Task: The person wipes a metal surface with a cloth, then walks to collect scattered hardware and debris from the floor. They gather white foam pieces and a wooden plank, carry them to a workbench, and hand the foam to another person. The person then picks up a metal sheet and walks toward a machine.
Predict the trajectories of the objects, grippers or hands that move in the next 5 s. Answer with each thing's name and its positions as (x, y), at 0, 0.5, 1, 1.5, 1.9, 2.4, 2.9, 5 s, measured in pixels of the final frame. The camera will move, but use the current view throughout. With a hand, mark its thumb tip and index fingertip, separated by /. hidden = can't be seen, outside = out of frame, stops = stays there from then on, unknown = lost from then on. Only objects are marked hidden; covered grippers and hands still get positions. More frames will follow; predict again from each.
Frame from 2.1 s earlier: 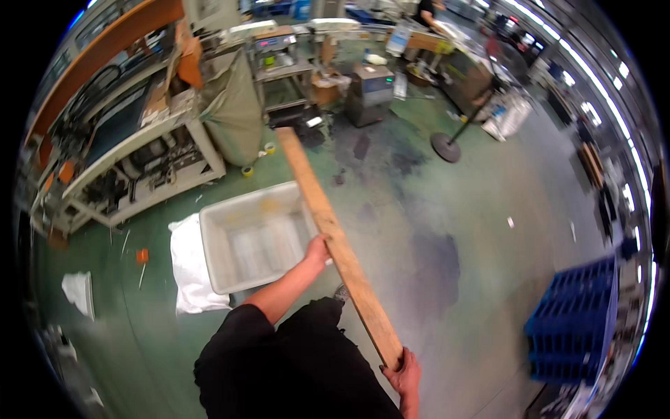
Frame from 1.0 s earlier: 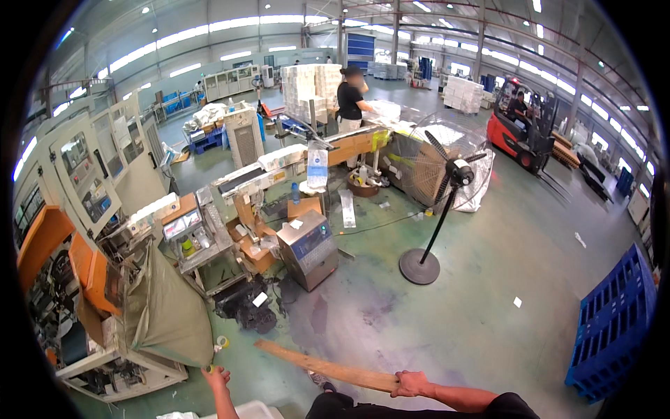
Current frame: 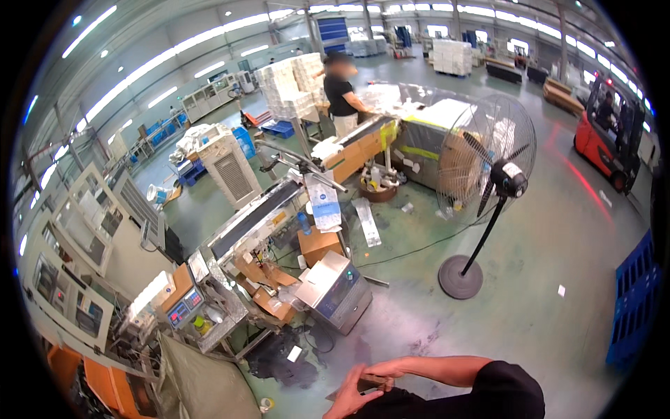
long wooden plank: (361, 385) (319, 392) (271, 411) outside outside outside (275, 368) (275, 383)
white paper roll: (294, 354) (294, 354) (294, 354) (294, 354) (294, 354) (294, 346) (290, 346) (398, 359)
left hand: (374, 387)/(362, 370) (279, 407)/(270, 399) outside outside outside outside (228, 402)/(229, 403) (261, 394)/(255, 384)
right hand: (359, 375)/(364, 387) (309, 386)/(300, 378) (314, 369)/(305, 358) (312, 375)/(316, 375) (322, 351)/(317, 344) (297, 347)/(299, 349) (295, 341)/(296, 349) (395, 361)/(400, 365)

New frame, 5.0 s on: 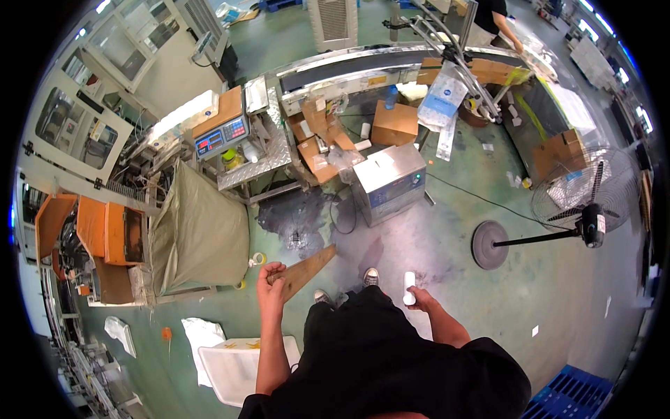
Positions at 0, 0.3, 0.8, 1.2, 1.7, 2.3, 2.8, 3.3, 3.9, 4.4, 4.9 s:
long wooden plank: (301, 272) (305, 271) (321, 265) (310, 267) (303, 267) (300, 255) (299, 249) (279, 248) (262, 195) (257, 188) (279, 194)
white paper roll: (409, 288) (409, 278) (408, 281) (405, 294) (403, 283) (395, 284) (409, 302) (420, 269) (387, 266) (388, 280) (404, 258)
left hand: (281, 281)/(277, 266) (278, 281)/(270, 267) (305, 270)/(302, 259) (285, 271)/(285, 260) (280, 277)/(279, 268) (249, 246)/(249, 242) (249, 247)/(242, 245) (243, 249)/(240, 245) (240, 174)/(243, 174) (235, 173)/(238, 172) (254, 183)/(257, 183)
right hand: (407, 289)/(406, 294) (406, 282)/(407, 285) (405, 285)/(407, 288) (400, 299)/(403, 302) (400, 288)/(404, 292) (391, 289)/(395, 292) (405, 306)/(409, 308) (418, 277)/(423, 276) (384, 275)/(394, 273) (384, 287)/(395, 287) (398, 267)/(412, 265)

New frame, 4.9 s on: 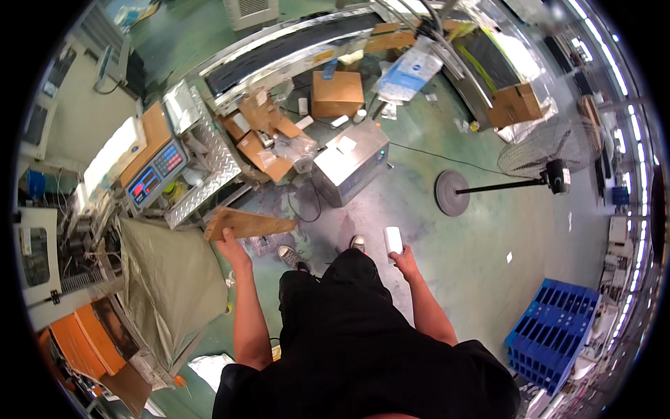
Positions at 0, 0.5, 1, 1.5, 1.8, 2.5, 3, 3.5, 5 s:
long wooden plank: (251, 224) (297, 225) (347, 244) (363, 226) (366, 208) (357, 175) (360, 189) stops
white paper roll: (394, 244) (428, 235) (440, 231) (450, 200) (450, 202) (425, 168) (343, 127) (281, 177) (297, 161)
white paper roll: (360, 115) (360, 115) (360, 115) (360, 115) (360, 115) (360, 115) (360, 115) (356, 119) (295, 161)
left hand: (222, 227)/(223, 221) (270, 218)/(269, 219) (337, 213)/(333, 215) (351, 204)/(341, 208) (335, 186)/(331, 189) (336, 146)/(335, 149) (329, 126)/(312, 126) (273, 173)/(271, 176) (283, 164)/(288, 159)
right hand: (391, 255)/(401, 247) (428, 244)/(433, 239) (439, 240)/(444, 234) (454, 209)/(454, 203) (455, 208)/(454, 204) (427, 179)/(426, 170) (356, 139)/(350, 117) (351, 116)/(351, 113) (309, 151)/(308, 152)

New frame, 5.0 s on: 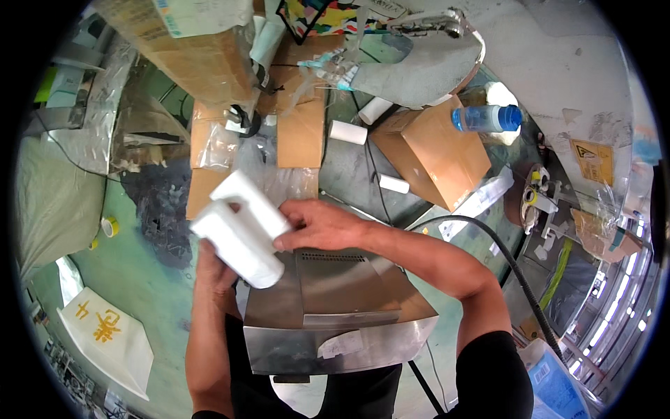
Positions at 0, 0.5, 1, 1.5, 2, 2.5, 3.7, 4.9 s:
white paper roll: (238, 245) (209, 269) (205, 258) (225, 259) (170, 242) (160, 228) (209, 244) (118, 226)
white paper roll: (254, 205) (234, 250) (238, 222) (227, 201) (231, 232) (222, 225) (247, 170) hidden
white paper roll: (394, 183) (386, 185) (347, 189) (227, 235) (201, 279) (191, 259) (237, 227) (130, 290)
white paper roll: (349, 132) (349, 132) (349, 132) (349, 132) (349, 132) (366, 119) (371, 138) (108, 354)
left hand: (195, 241)/(233, 208) (174, 265)/(204, 204) (165, 252)/(224, 198) (183, 247)/(221, 214) (162, 248)/(242, 221) (152, 231)/(237, 208) (165, 226)/(227, 197) (108, 285)/(145, 248)
right hand: (281, 243)/(284, 228) (397, 196)/(394, 179) (342, 193)/(351, 166) (223, 264)/(212, 193) (356, 153)/(360, 133) (356, 131)/(371, 120) (359, 138)/(378, 122) (139, 417)/(100, 378)

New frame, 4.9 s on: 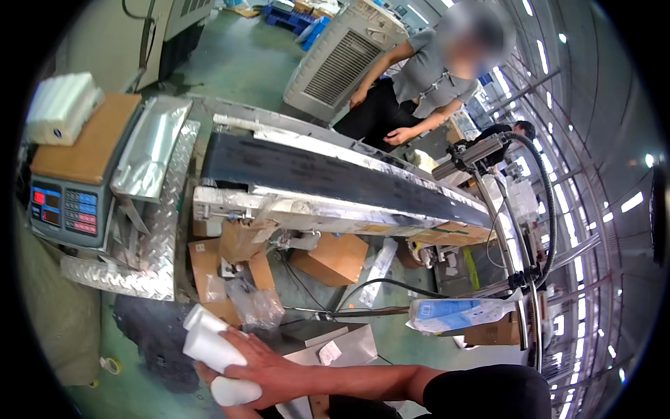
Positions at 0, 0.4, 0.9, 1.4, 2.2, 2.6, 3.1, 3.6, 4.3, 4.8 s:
white paper roll: (197, 317) (227, 339) (272, 308) (395, 139) (408, 139) (400, 153) (385, 167) hidden hidden hidden
white paper roll: hidden (260, 325) (321, 291) (419, 144) (428, 140) (422, 144) (404, 163) hidden hidden hidden
white paper roll: (213, 349) (248, 364) (288, 342) (384, 170) (397, 147) (394, 151) (388, 148) hidden hidden hidden
white paper roll: (228, 359) (303, 408) (300, 383) (425, 131) (440, 109) (438, 116) (412, 145) hidden hidden hidden
white paper roll: (236, 391) (329, 414) (443, 365) (456, 190) (461, 170) (451, 168) (430, 170) hidden hidden hidden
white paper roll: hidden hidden hidden hidden hidden hidden hidden hidden (227, 211) (223, 226)
left hand: (194, 350)/(211, 330) (232, 372)/(240, 351) (250, 368)/(269, 317) (389, 133)/(371, 152) (404, 106)/(370, 128) (405, 117)/(362, 135) (394, 139)/(351, 152) (304, 362)/(290, 355) outside outside
right hand: (247, 401)/(226, 373) (312, 412)/(279, 367) (395, 365)/(352, 311) (450, 178)/(411, 167) (469, 156)/(430, 144) (458, 154)/(421, 145) (437, 160)/(402, 157) (356, 269)/(341, 274) (219, 224)/(230, 209) (209, 236)/(224, 226)

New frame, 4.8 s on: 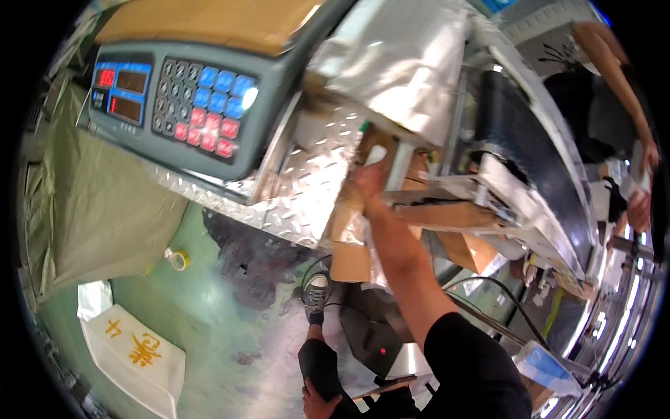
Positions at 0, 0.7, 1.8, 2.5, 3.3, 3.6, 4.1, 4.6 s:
long wooden plank: (385, 388) (385, 388) (385, 388) (398, 386) outside outside outside outside
white paper roll: (375, 157) (603, 173) (558, 116) hidden hidden hidden hidden hidden
left hand: (337, 394)/(308, 379) (306, 373)/(307, 367) outside/(314, 417) outside outside outside outside outside

